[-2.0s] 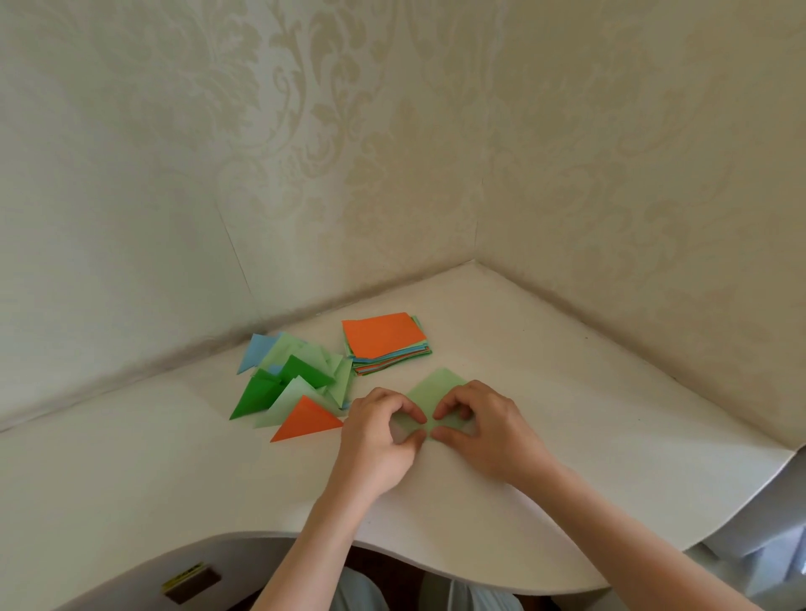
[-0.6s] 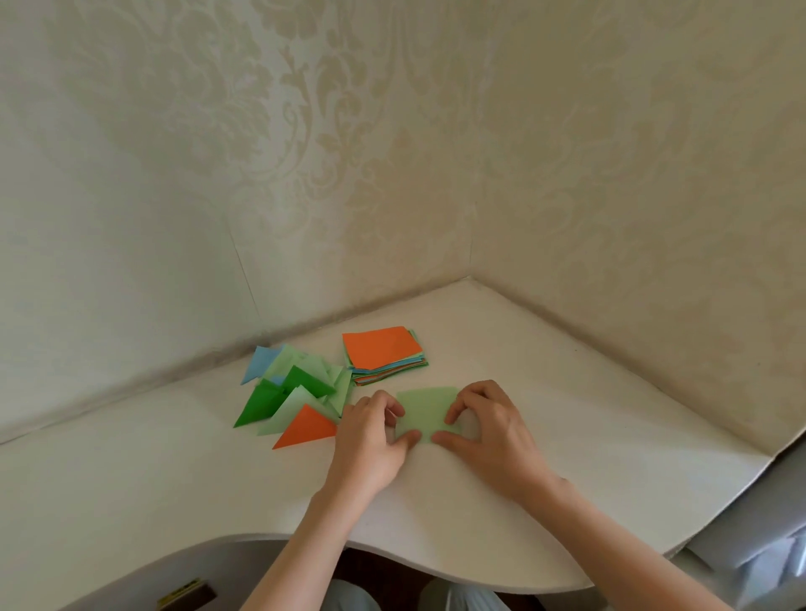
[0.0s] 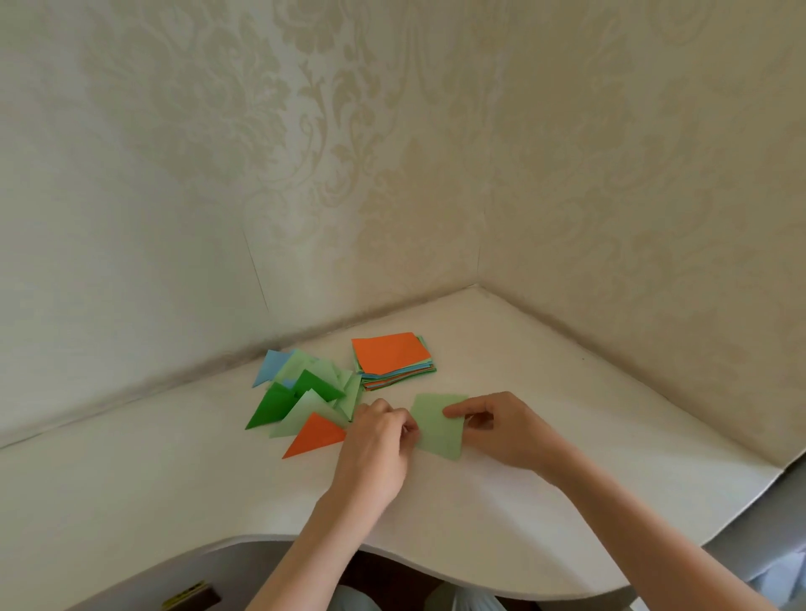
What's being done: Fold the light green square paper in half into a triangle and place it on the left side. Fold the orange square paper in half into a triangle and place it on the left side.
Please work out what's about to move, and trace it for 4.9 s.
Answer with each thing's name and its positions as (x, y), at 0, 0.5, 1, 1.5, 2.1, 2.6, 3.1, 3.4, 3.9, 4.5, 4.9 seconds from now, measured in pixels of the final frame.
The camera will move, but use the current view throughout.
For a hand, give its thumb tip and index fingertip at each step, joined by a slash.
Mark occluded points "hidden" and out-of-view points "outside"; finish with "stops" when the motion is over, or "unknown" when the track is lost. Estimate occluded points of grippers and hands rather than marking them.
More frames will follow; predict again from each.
light green square paper: (438, 423) (435, 438) (425, 431) (423, 441) (430, 441) (346, 452) (318, 434) (326, 436) (312, 435) stops
orange square paper: (390, 352) (390, 352) (390, 352) (390, 352) (390, 352) (390, 352) (377, 348) (386, 344) (443, 410) (445, 408) (441, 415)
left hand: (418, 425)/(417, 424) (426, 445)/(425, 436) (423, 434)/(399, 432) (400, 443)/(391, 434) (422, 432)/(411, 412) (333, 445)/(331, 440) (308, 433)/(303, 418) (311, 434)/(312, 420) (426, 447)/(429, 432) (437, 440)/(431, 438) (424, 441)/(431, 433)
right hand: (464, 428)/(444, 412) (445, 444)/(448, 426) (424, 435)/(448, 439) (446, 448)/(454, 431) (450, 447)/(454, 439) (396, 378)/(394, 367) (377, 381)/(375, 380) (394, 353)/(392, 350) (437, 447)/(439, 449) (433, 445)/(434, 428) (448, 442)/(441, 431)

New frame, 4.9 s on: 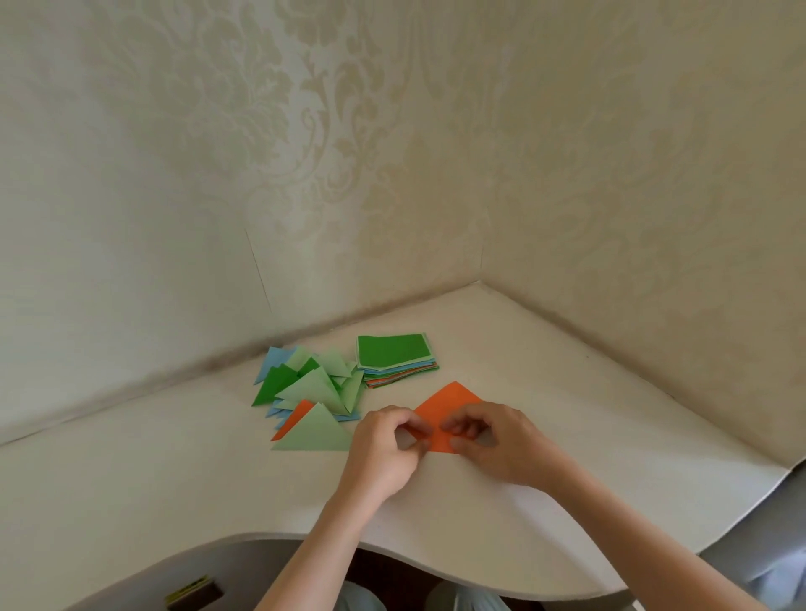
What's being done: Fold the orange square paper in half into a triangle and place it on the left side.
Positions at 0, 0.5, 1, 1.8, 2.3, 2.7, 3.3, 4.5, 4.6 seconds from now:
orange square paper: (445, 413) (438, 420) (437, 421) (437, 422) (452, 437) (432, 439) (432, 436) (409, 434) (373, 431)
left hand: (427, 439)/(435, 431) (409, 443)/(432, 431) (439, 438)/(421, 433) (411, 439)/(422, 434) (462, 453)/(446, 439) (411, 450)/(415, 442) (421, 431)/(402, 424) (393, 428)/(397, 412) (360, 425)/(363, 411)
right hand: (452, 440)/(444, 429) (458, 437)/(461, 439) (452, 453)/(466, 447) (456, 443)/(446, 409) (475, 453)/(450, 435) (447, 442)/(450, 433) (430, 443)/(458, 432) (442, 396)/(445, 398) (424, 377)/(423, 376)

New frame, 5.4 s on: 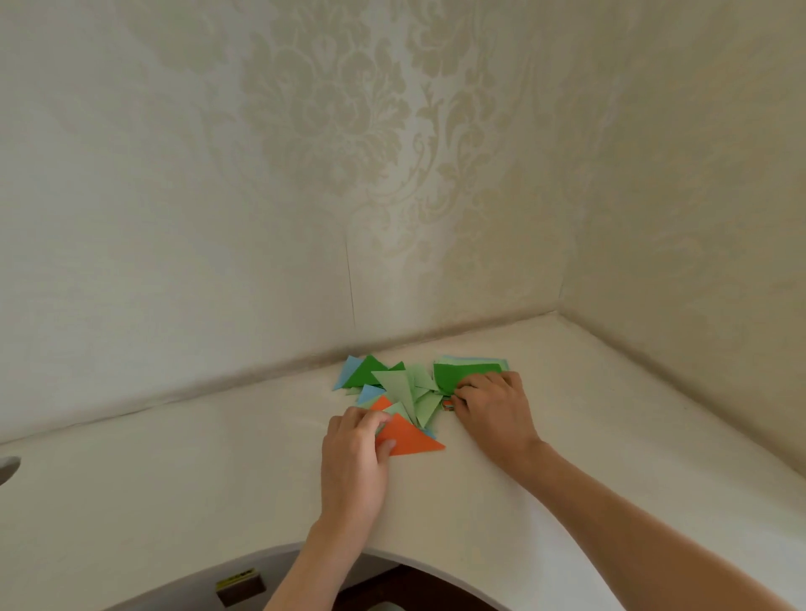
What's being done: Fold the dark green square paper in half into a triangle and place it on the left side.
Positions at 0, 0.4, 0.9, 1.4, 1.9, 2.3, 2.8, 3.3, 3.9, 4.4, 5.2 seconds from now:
orange square paper: (407, 437) (423, 441) (400, 442) stops
dark green square paper: (461, 374) (478, 372) (536, 453) (535, 451) (530, 457) (522, 456) (536, 466) (546, 465) (544, 465) (552, 476) (523, 463)
left hand: (390, 442)/(391, 420) (412, 442)/(420, 426) (515, 487)/(515, 469) (519, 465)/(512, 459) (503, 464)/(506, 459) (501, 485)/(519, 455) (525, 495)/(534, 477) (533, 476)/(532, 464) (525, 469)/(523, 450) (587, 491)/(538, 474) (516, 471)/(501, 473)
right hand: (464, 397)/(467, 414) (497, 381)/(499, 389) (540, 489)/(539, 488) (527, 478)/(532, 475) (540, 478)/(532, 453) (524, 463)/(524, 464) (547, 473)/(542, 478) (558, 494)/(562, 494) (551, 487)/(557, 455) (586, 488)/(563, 470) (541, 468)/(553, 476)

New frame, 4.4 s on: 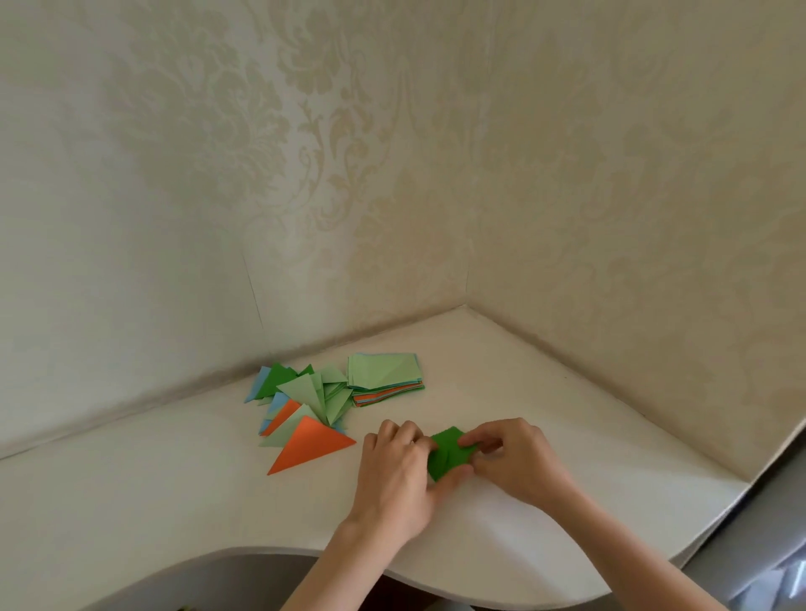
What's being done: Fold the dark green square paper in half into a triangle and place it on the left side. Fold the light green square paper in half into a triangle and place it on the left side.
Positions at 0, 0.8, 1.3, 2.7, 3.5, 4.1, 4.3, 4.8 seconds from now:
dark green square paper: (448, 452) (426, 446) (425, 452) (325, 442) (308, 443) stops
light green square paper: (384, 369) (384, 369) (384, 369) (377, 369) (412, 405) (436, 427) (436, 428) (430, 434)
left hand: (470, 459)/(437, 453) (419, 453)/(406, 457) (407, 448)/(402, 442) (319, 459)/(310, 439) (398, 446)/(393, 417) (428, 452)/(422, 452) (430, 458)/(427, 454) (417, 458)/(425, 438)
right hand: (477, 458)/(457, 445) (438, 447)/(449, 452) (444, 451)/(449, 437) (363, 385)/(368, 372) (422, 417)/(429, 418) (430, 451)/(436, 453) (426, 457)/(432, 448) (433, 466)/(434, 450)

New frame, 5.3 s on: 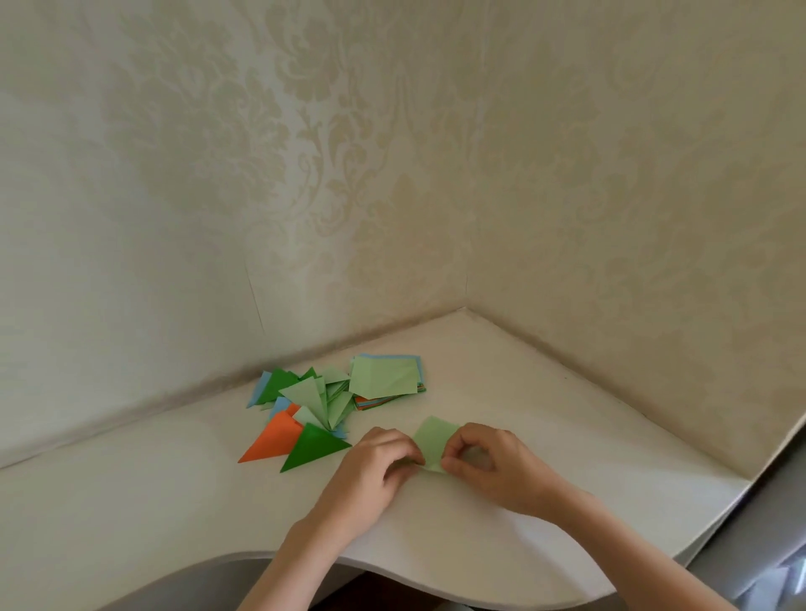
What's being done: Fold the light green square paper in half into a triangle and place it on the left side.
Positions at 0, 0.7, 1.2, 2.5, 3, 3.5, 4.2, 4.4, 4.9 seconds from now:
light green square paper: (435, 443) (435, 450) (437, 453) (427, 453) (425, 462) (428, 460) (324, 460) (321, 457) (311, 465)
light green square paper: (384, 375) (384, 375) (384, 375) (384, 375) (384, 375) (384, 375) (384, 375) (382, 380) (454, 452)
left hand: (417, 464)/(426, 460) (433, 469)/(419, 453) (415, 472)/(413, 459) (428, 461)/(400, 460) (396, 464)/(393, 463) (428, 460)/(407, 440) (314, 463)/(297, 455) (309, 473)/(299, 448) (426, 478)/(429, 457)
right hand: (444, 462)/(447, 462) (442, 472)/(461, 476) (453, 476)/(448, 435) (433, 459)/(451, 459) (456, 470)/(464, 461) (455, 470)/(463, 466) (414, 408)/(409, 389) (417, 398)/(414, 393) (497, 449)/(490, 447)

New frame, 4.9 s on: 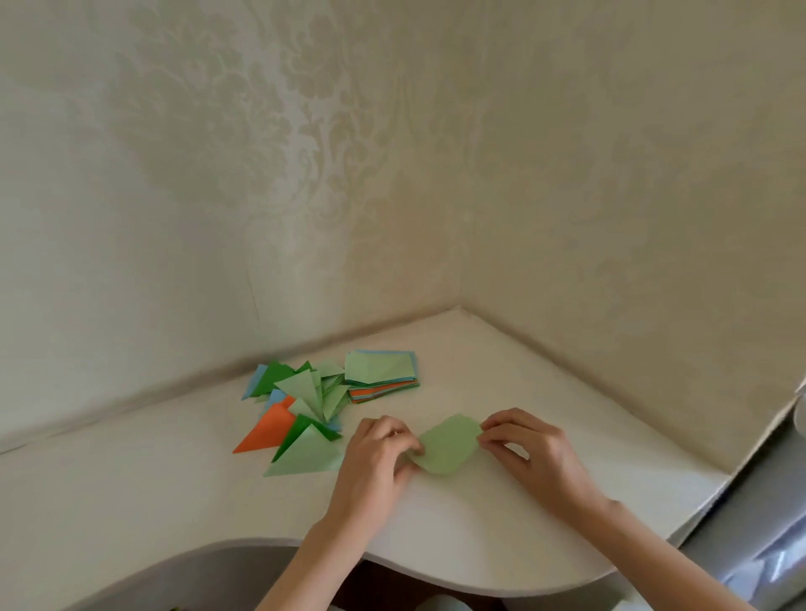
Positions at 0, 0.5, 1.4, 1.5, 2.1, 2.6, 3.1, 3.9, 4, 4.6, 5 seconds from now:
light green square paper: (447, 445) (443, 443) (431, 448) (428, 444) (445, 443) (449, 440) (451, 449) (435, 456) (435, 454) (434, 460) (439, 455)
left hand: (420, 470)/(423, 449) (448, 466)/(431, 456) (419, 475)/(433, 443) (415, 478)/(432, 441) (436, 455)/(438, 452) (439, 451)/(430, 429) (423, 438)/(431, 440) (422, 467)/(407, 468) (429, 464)/(407, 469) (404, 469)/(406, 459) (438, 462)/(423, 444)
right hand: (489, 442)/(483, 440) (440, 473)/(445, 468) (437, 463)/(439, 461) (438, 459)/(440, 461) (450, 479)/(456, 471) (448, 461)/(461, 439) (480, 455)/(458, 426) (443, 459)/(463, 461) (442, 458)/(463, 460) (462, 463)/(467, 448) (461, 463)/(463, 456)

